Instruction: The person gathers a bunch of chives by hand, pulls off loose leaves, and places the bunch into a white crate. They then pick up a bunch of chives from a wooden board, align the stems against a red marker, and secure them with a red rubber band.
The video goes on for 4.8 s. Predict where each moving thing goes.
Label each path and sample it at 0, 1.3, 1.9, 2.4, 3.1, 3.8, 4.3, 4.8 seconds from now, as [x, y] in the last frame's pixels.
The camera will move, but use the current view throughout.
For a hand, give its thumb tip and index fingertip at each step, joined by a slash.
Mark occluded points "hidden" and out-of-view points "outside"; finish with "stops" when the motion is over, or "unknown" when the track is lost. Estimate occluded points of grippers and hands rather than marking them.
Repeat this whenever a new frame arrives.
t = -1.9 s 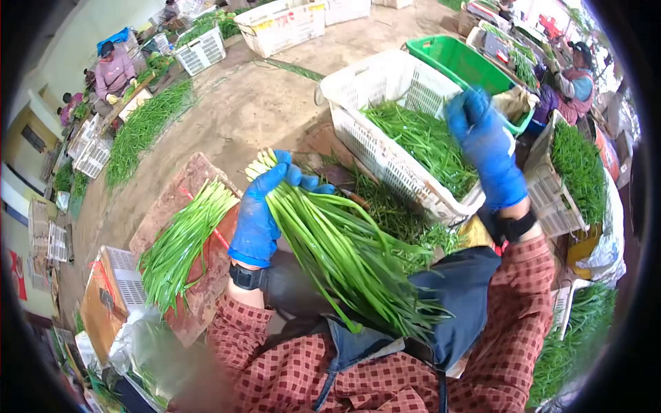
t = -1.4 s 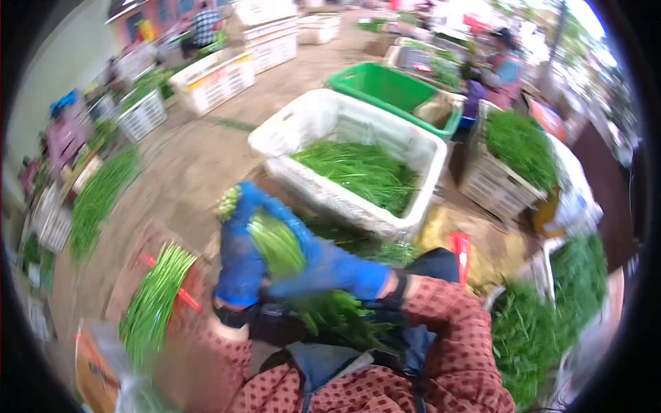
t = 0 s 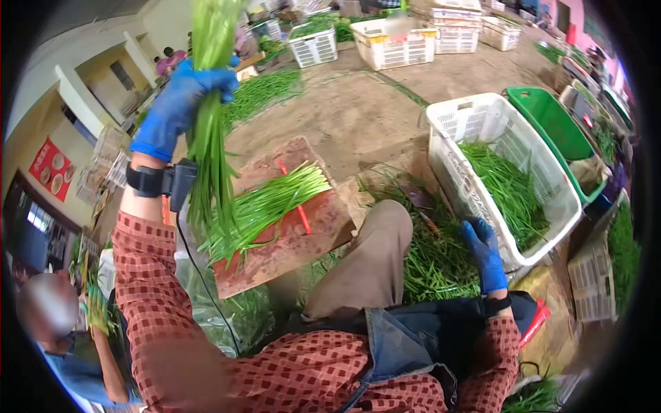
bunch of trimmed chives: [210, 119] [258, 194] [257, 198] [264, 200] [261, 187] [261, 200] [263, 198] [267, 179]
left hand: [233, 71]/[237, 65] [273, 192]/[267, 183] [273, 198]/[264, 187] [276, 200]/[265, 186] [278, 192]/[274, 166] [289, 206]/[286, 180] [290, 209]/[285, 178] [273, 189]/[266, 158]
right hand: [466, 226]/[466, 219] [337, 168]/[331, 159] [302, 186]/[303, 181] [348, 138]/[351, 140] [321, 155]/[319, 155] [307, 176]/[301, 169] [316, 169]/[314, 167] [323, 150]/[318, 162]

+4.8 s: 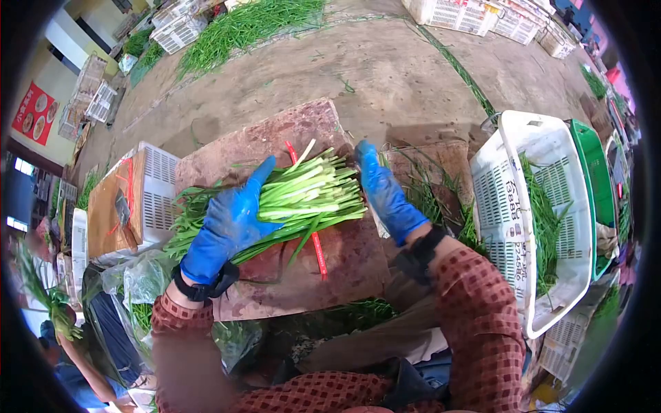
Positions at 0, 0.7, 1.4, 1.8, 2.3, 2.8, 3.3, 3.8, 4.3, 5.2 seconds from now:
bunch of trimmed chives: [271, 204] [271, 206] [268, 205] [269, 204] [268, 207] [269, 210] [264, 210] [266, 209] [262, 213] [261, 214]
left hand: [280, 222]/[270, 162] [318, 214]/[301, 162] [314, 224]/[308, 168] [311, 225]/[306, 176] [312, 224]/[302, 173] [315, 227]/[300, 159] [315, 230]/[300, 154] [316, 231]/[300, 156] [310, 192]/[302, 170] [318, 204]/[301, 168]
right hand: [368, 150]/[351, 159] [392, 159]/[374, 149] [374, 148]/[364, 135] [318, 150]/[317, 130] [351, 143]/[349, 137] [352, 198]/[360, 197] [342, 201]/[345, 198] [371, 177]/[374, 169] [353, 205]/[353, 197] [354, 194]/[363, 189]

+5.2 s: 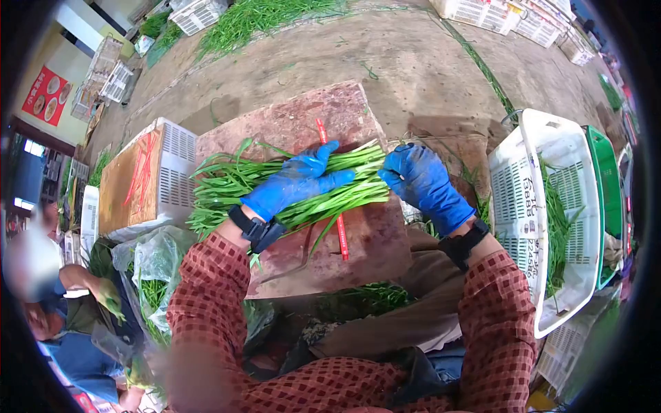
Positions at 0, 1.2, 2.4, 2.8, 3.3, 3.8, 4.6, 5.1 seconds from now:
single chive leaf: hidden hidden hidden hidden [359, 225] [532, 249] hidden hidden
left hand: [348, 181]/[331, 146] [336, 218]/[331, 156] [333, 205]/[331, 169] [335, 198]/[331, 170] [336, 201]/[327, 165] [336, 212]/[330, 164] [333, 191]/[335, 159] [340, 193]/[332, 155]
right hand: [384, 174]/[393, 170] [347, 200]/[339, 141] [388, 243]/[380, 231] [352, 198]/[348, 200] [374, 198]/[370, 206] [572, 231]/[565, 234] [415, 206]/[412, 189] [380, 190]/[383, 185]

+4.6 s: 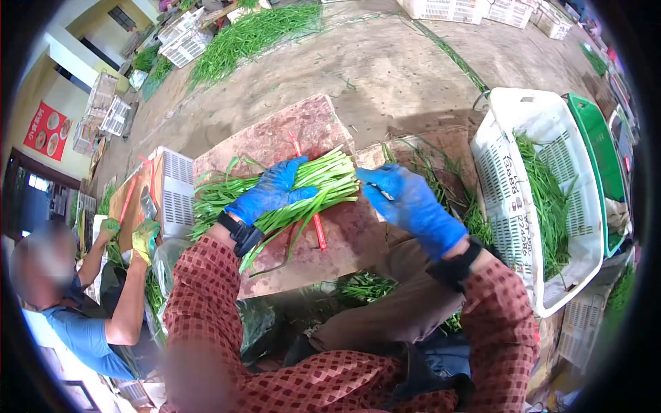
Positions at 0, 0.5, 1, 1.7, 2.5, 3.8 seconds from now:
left hand: [307, 192]/[307, 164] [312, 192]/[302, 161] [315, 196]/[301, 158] [312, 216]/[303, 159] [311, 206]/[306, 167] [525, 127]/[528, 117]
right hand: [368, 191]/[364, 177] [340, 183]/[343, 178] [339, 183]/[341, 183] [354, 177]/[358, 176] [349, 171]/[357, 127] [551, 236]/[552, 229]

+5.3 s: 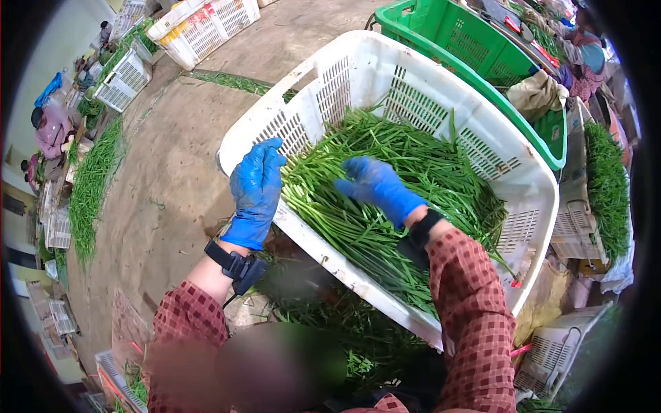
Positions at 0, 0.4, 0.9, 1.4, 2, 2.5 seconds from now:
bunch of untrimmed chives: [349, 217] [343, 217] [342, 207] [365, 190] [343, 204] [361, 221]
left hand: [272, 153]/[278, 145] [272, 152]/[276, 145] [272, 153]/[277, 145] [327, 217]/[300, 164] [363, 202]/[318, 157] [363, 206]/[348, 174]
right hand: [336, 188]/[351, 163] [326, 207]/[343, 175] [332, 205]/[344, 193] [360, 223]/[381, 199] [349, 255]/[367, 218] [417, 250]/[419, 209]

